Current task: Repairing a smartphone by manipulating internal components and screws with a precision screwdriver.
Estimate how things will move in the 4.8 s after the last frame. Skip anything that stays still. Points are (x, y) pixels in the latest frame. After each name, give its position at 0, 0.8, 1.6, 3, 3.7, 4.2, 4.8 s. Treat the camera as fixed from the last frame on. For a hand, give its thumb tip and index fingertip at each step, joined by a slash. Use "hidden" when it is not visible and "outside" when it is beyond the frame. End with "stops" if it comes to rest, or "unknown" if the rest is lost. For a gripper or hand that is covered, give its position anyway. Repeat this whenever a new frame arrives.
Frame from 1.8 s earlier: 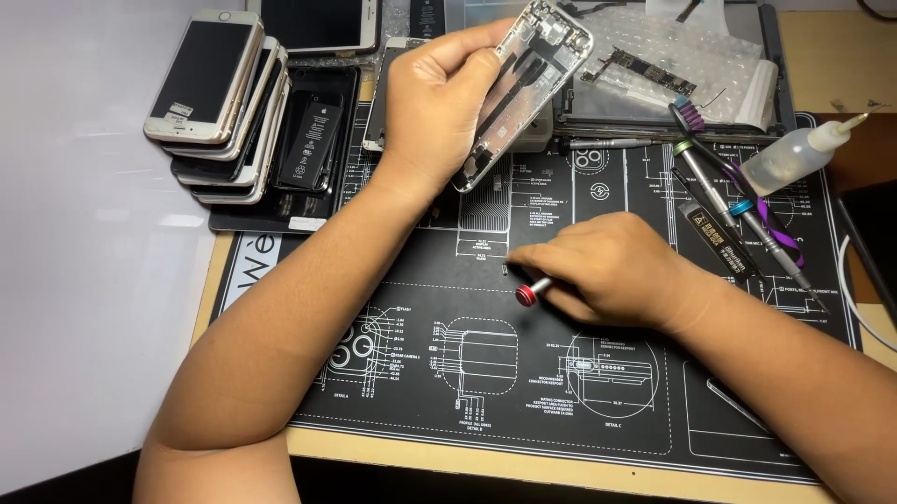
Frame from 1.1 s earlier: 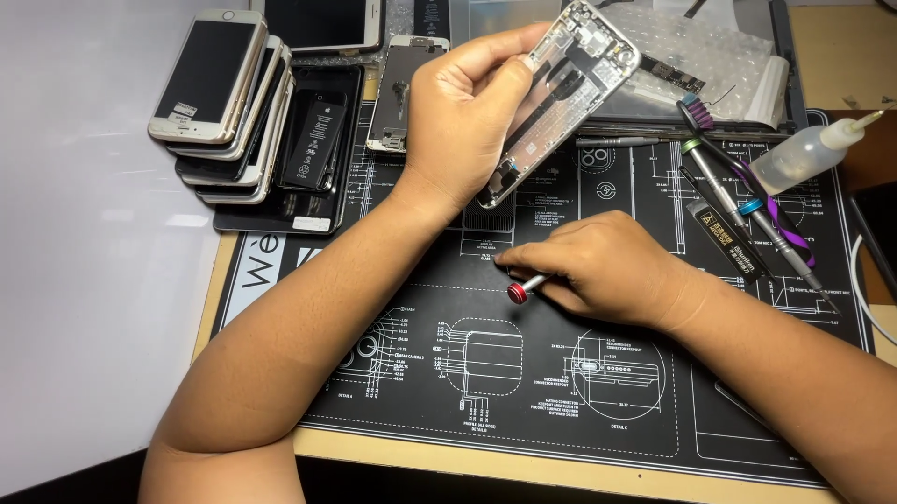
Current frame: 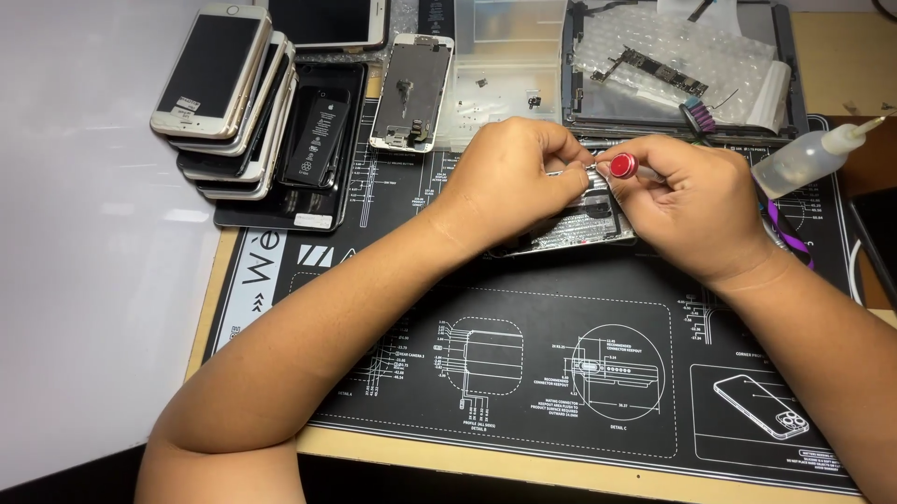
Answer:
precision screwdriver with red cap: (648, 174) (629, 177) (626, 175) (654, 162) (652, 164) stops
right hand: (623, 170)/(606, 159) (631, 173)/(605, 166) (629, 176)/(610, 163) (608, 162)/(606, 172) (608, 167)/(609, 176) (607, 165)/(607, 176) (604, 171)/(603, 182)

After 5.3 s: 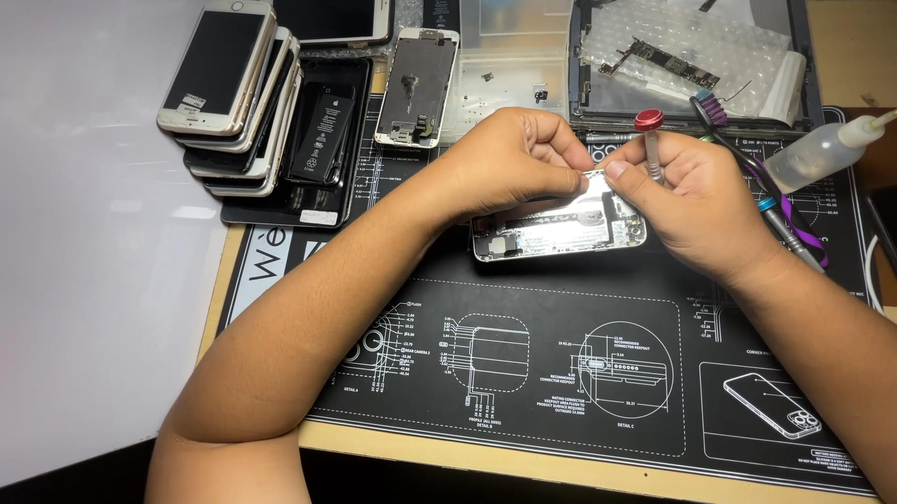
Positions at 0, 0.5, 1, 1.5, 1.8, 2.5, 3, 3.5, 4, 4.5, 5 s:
open silver smartphone rear housing: (559, 217) (562, 213) (560, 218) (558, 220) (562, 220) (564, 225) (565, 224) (567, 228) (560, 290) (583, 286) (583, 302)
precision screwdriver with red cap: (655, 164) (655, 161) (649, 162) (763, 122) (696, 172) (671, 169) (679, 167) (683, 173) (737, 137) (702, 140) (695, 144)
left hand: (583, 183)/(586, 170) (577, 181)/(584, 173) (581, 188)/(590, 184) (586, 180)/(584, 185) (590, 182)/(591, 185) (588, 185)/(592, 187) (590, 184)/(597, 184) (587, 191)/(599, 194) (596, 255)/(599, 269) (618, 252)/(622, 255) (602, 261)/(617, 261)
right hand: (609, 166)/(607, 178) (611, 163)/(607, 172) (614, 161)/(607, 183) (766, 113)/(739, 92) (662, 169)/(671, 134) (650, 161)/(653, 151) (656, 157)/(659, 156) (659, 164)/(663, 162) (727, 133)/(700, 149) (687, 132)/(691, 166) (678, 135)/(687, 171)

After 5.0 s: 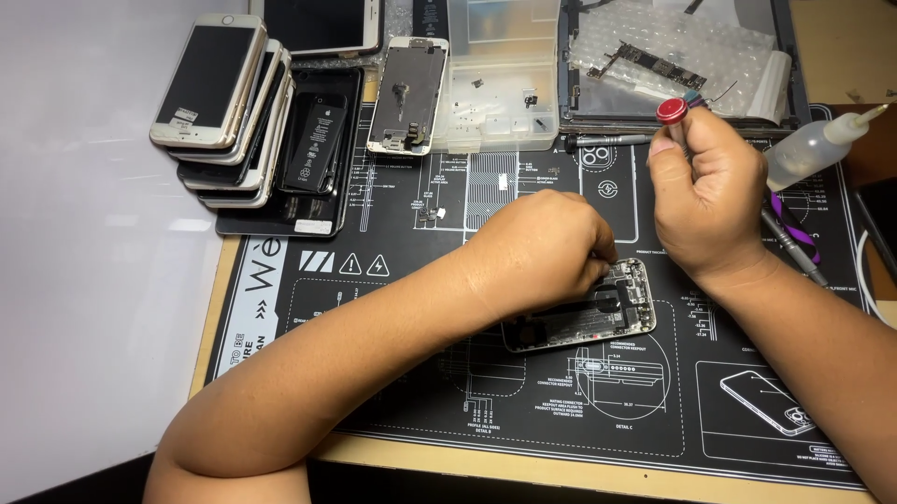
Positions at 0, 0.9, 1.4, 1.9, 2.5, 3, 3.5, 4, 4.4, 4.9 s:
precision screwdriver with red cap: (683, 146) (674, 155) (664, 160) (663, 163) (680, 142) (667, 151) (696, 150) (692, 148) (692, 149) (706, 142)
left hand: (595, 263)/(610, 263) (598, 284)/(606, 277) (385, 184)/(408, 197) (364, 150)/(381, 150) (327, 121)/(314, 146) (304, 121)/(283, 116) (380, 37)/(358, 74) (404, 105)/(371, 101) (384, 102)/(367, 100) (516, 166)/(521, 165)
right hand: (666, 138)/(676, 172) (658, 141)/(666, 179) (644, 147)/(654, 180) (640, 145)/(646, 178) (684, 120)/(658, 131) (673, 137)/(649, 142) (704, 139)/(684, 136) (700, 138)/(676, 137) (701, 140)/(677, 139) (721, 130)/(695, 129)

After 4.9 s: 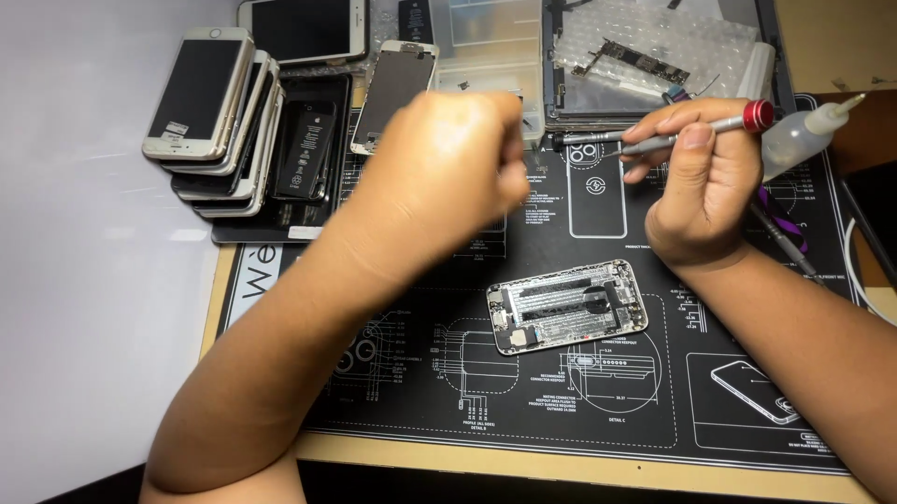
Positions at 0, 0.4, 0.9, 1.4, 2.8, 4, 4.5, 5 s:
open silver smartphone rear housing: (566, 307) (566, 307) (569, 309) (568, 308) (569, 311) (573, 311) (584, 309) (604, 303)
precision screwdriver with red cap: (684, 137) (689, 131) (688, 131) (683, 133) (673, 136) (678, 138) (709, 132) (735, 119)
left hand: (499, 167)/(504, 166) (554, 256)/(564, 254) (571, 262)/(582, 270) (575, 265)/(576, 271) (595, 269)/(586, 259) (603, 258)/(590, 260) (612, 254)/(618, 253) (633, 252)/(652, 241)
right hand: (696, 125)/(673, 125) (710, 118)/(680, 117) (709, 119)/(677, 118) (701, 123)/(669, 124) (697, 121)/(659, 138) (705, 121)/(662, 138) (746, 119)/(700, 124) (736, 117)/(738, 98)

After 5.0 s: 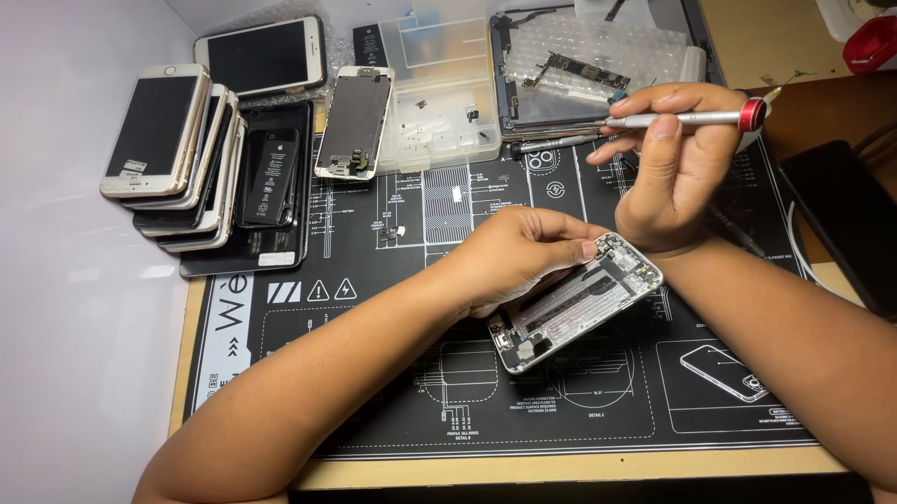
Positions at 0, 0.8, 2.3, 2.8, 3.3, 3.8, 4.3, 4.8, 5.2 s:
open silver smartphone rear housing: (575, 302) (587, 304) (571, 226) (581, 228) (581, 230) (583, 236) (588, 234) (596, 227) (599, 218)
precision screwdriver with red cap: (669, 119) (662, 119) (640, 138) (642, 139) (639, 140) (654, 159) (671, 162) (692, 164) (698, 153)
left hand: (596, 251)/(613, 238) (606, 246)/(617, 245) (544, 175)/(548, 150) (557, 180)/(558, 154) (559, 187)/(558, 156) (564, 196)/(563, 166) (577, 199)/(567, 193) (581, 200)/(582, 179) (572, 199)/(578, 169)
right hand: (669, 117)/(668, 100) (662, 114)/(663, 103) (569, 157)/(623, 158) (577, 166)/(631, 159) (578, 168)/(632, 162) (580, 179)/(644, 187) (597, 181)/(647, 185) (614, 172)/(663, 186) (621, 162)/(673, 172)

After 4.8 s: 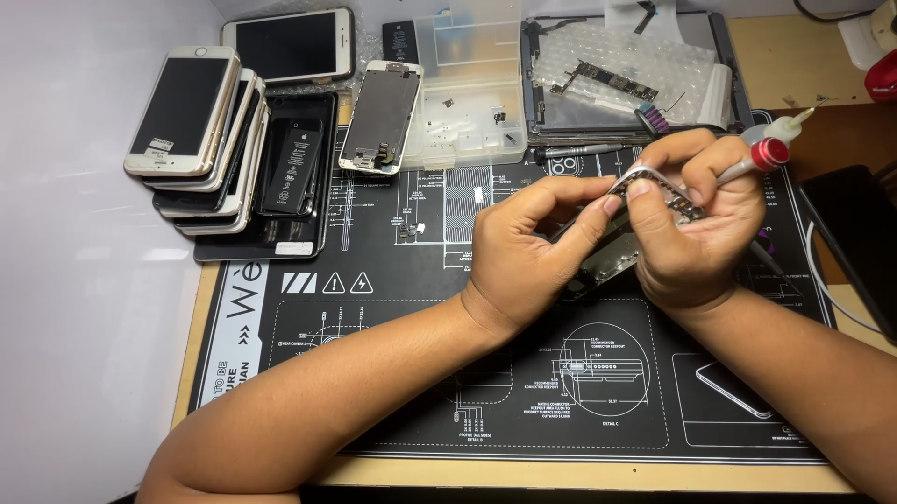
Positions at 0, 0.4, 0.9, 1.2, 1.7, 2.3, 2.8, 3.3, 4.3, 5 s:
open silver smartphone rear housing: (622, 235) (625, 227) (610, 226) (606, 222) (516, 129) (429, 99) (431, 105) (431, 106) (445, 118) (449, 124)
precision screwdriver with red cap: (725, 178) (729, 167) (693, 157) (709, 152) (653, 155) (531, 194) (517, 201) (520, 201) (544, 189) (546, 190)
left hand: (610, 207)/(612, 186) (599, 205)/(607, 177) (588, 194)/(595, 175) (582, 189)/(590, 168) (514, 92)/(524, 56) (431, 62)/(445, 28) (432, 67)/(448, 32) (433, 67)/(447, 34) (451, 83)/(467, 48) (456, 90)/(472, 57)
right hand: (644, 181)/(694, 198) (649, 172)/(703, 184) (628, 164)/(678, 181) (689, 147)/(665, 147) (675, 143)/(646, 148) (523, 206)/(533, 187) (516, 211)/(521, 194) (519, 208)/(525, 195) (542, 190)/(565, 124) (542, 189)/(570, 126)

